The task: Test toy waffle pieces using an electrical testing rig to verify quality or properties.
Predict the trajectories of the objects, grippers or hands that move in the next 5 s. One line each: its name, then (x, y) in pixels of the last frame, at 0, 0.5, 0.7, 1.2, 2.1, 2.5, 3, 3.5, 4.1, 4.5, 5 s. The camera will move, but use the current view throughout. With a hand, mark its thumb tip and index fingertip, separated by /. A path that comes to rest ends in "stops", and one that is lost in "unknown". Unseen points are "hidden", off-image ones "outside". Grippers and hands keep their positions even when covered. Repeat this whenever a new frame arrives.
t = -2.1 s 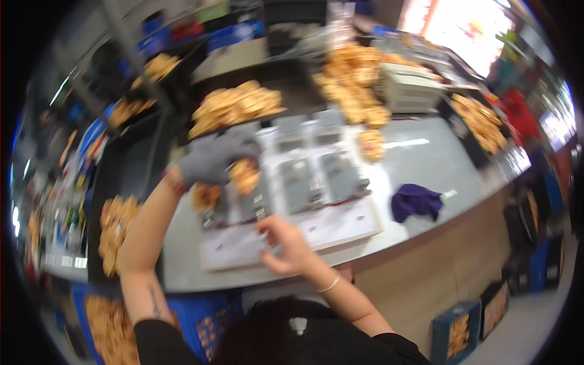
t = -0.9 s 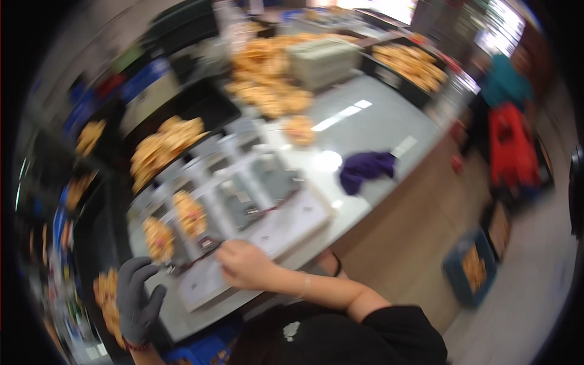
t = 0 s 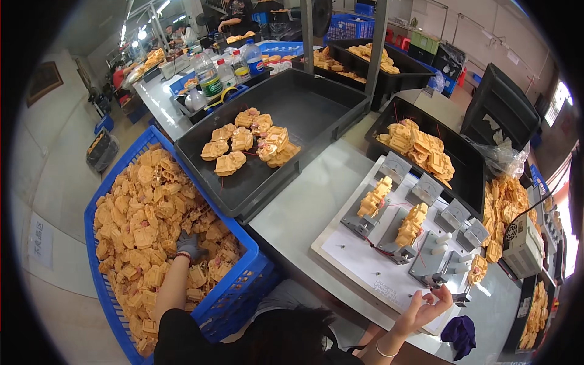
left hand: (209, 253)/(197, 236) (218, 252)/(220, 245) (239, 246)/(235, 245) (239, 261)/(230, 237) (221, 264)/(221, 242) (220, 249)/(211, 235) (217, 229)/(214, 226) (216, 222)/(213, 229) (223, 243)/(219, 252) (217, 265)/(219, 261) (229, 249)/(228, 245)

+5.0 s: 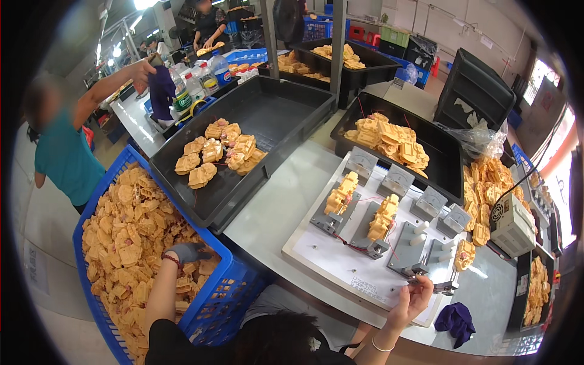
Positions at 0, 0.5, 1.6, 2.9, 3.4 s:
yellow plastic toy gearbox with red wire: hidden hidden hidden (277, 182) (403, 232)
left hand: (211, 260)/(210, 256) (212, 265)/(210, 253) (194, 230)/(189, 223) (272, 155)/(300, 168) (405, 202)/(412, 219)
right hand: (404, 288)/(418, 276) (405, 288)/(419, 276) (400, 286)/(413, 277) (397, 284)/(412, 274) (386, 288)/(400, 279)

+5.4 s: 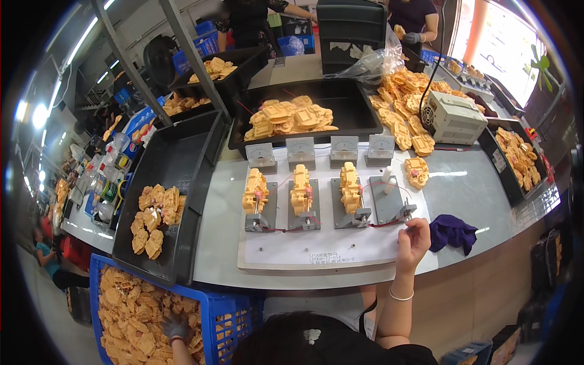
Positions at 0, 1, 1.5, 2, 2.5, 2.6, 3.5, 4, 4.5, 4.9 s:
yellow plastic toy gearbox with red wire: hidden hidden (143, 304) (168, 267) (213, 242) (221, 239) (214, 239) (385, 165) (389, 175) (392, 184)
left hand: (183, 317)/(167, 314) (201, 330)/(193, 320) (139, 314)/(138, 302) (165, 276)/(158, 252) (217, 249)/(205, 226) (224, 248)/(215, 225) (206, 232)/(217, 212) (401, 149)/(384, 139) (395, 202)/(394, 171) (292, 262)/(288, 253)
right hand: (401, 231)/(407, 225) (400, 230)/(409, 220) (410, 223)/(416, 212) (413, 222)/(417, 212) (411, 225)/(417, 214) (411, 226)/(416, 215) (403, 233)/(413, 218) (394, 233)/(403, 223) (400, 229)/(411, 219) (398, 241)/(401, 245)

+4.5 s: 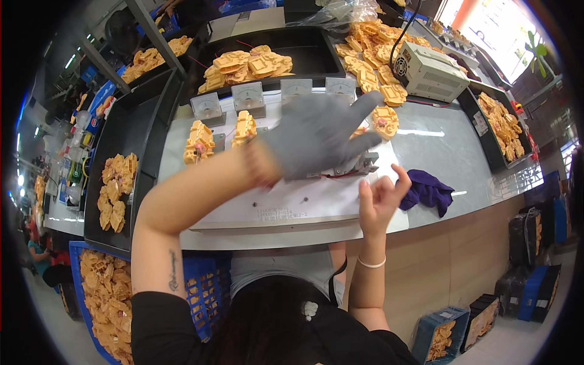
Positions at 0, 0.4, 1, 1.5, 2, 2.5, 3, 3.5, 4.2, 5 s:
left hand: (356, 151)/(355, 115) (243, 221)/(238, 211) (245, 225)/(248, 201) (253, 228)/(257, 203) (254, 229)/(258, 205) (255, 230)/(258, 208) (246, 219)/(245, 205) (219, 211)/(214, 208) (227, 207)/(222, 203) (228, 207)/(222, 202)
right hand: (364, 183)/(378, 172) (363, 197)/(367, 201) (327, 204)/(331, 197) (310, 206)/(317, 206) (312, 209)/(316, 203) (313, 208)/(317, 205) (315, 206)/(317, 205) (314, 206)/(317, 204) (373, 198)/(374, 197) (305, 202)/(308, 199)

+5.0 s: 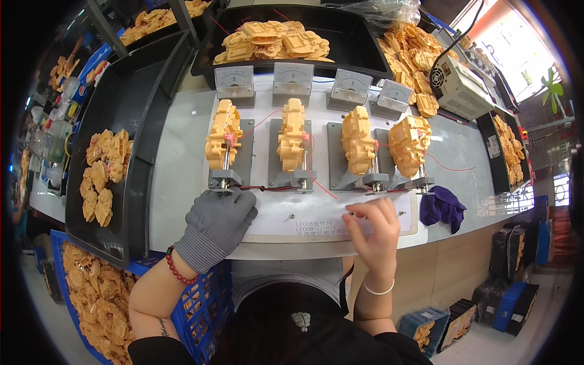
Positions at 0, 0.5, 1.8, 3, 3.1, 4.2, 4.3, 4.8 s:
left hand: (251, 210)/(246, 204) (247, 219)/(242, 213) (235, 224)/(233, 213) (246, 220)/(242, 210) stops
right hand: (347, 214)/(353, 212) (291, 220)/(293, 213) (286, 221)/(292, 216) (350, 219)/(354, 214) (348, 217)/(353, 213) (353, 221)/(354, 218) stops

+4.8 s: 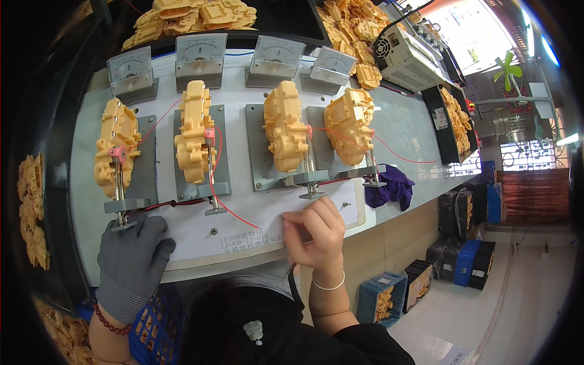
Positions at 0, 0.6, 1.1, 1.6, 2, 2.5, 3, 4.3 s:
left hand: (166, 243)/(157, 232) (166, 246)/(158, 229) (168, 247)/(159, 230) (172, 252)/(166, 237) (185, 248)/(171, 231) (186, 247)/(175, 228) (186, 246)/(172, 226) (163, 247)/(155, 234)
right hand: (290, 220)/(291, 216) (287, 215)/(289, 209) (287, 214)/(290, 210) (297, 211)/(300, 209) (311, 204)/(311, 203) (316, 206)/(315, 202) (310, 210)/(311, 202) (311, 213)/(314, 207)

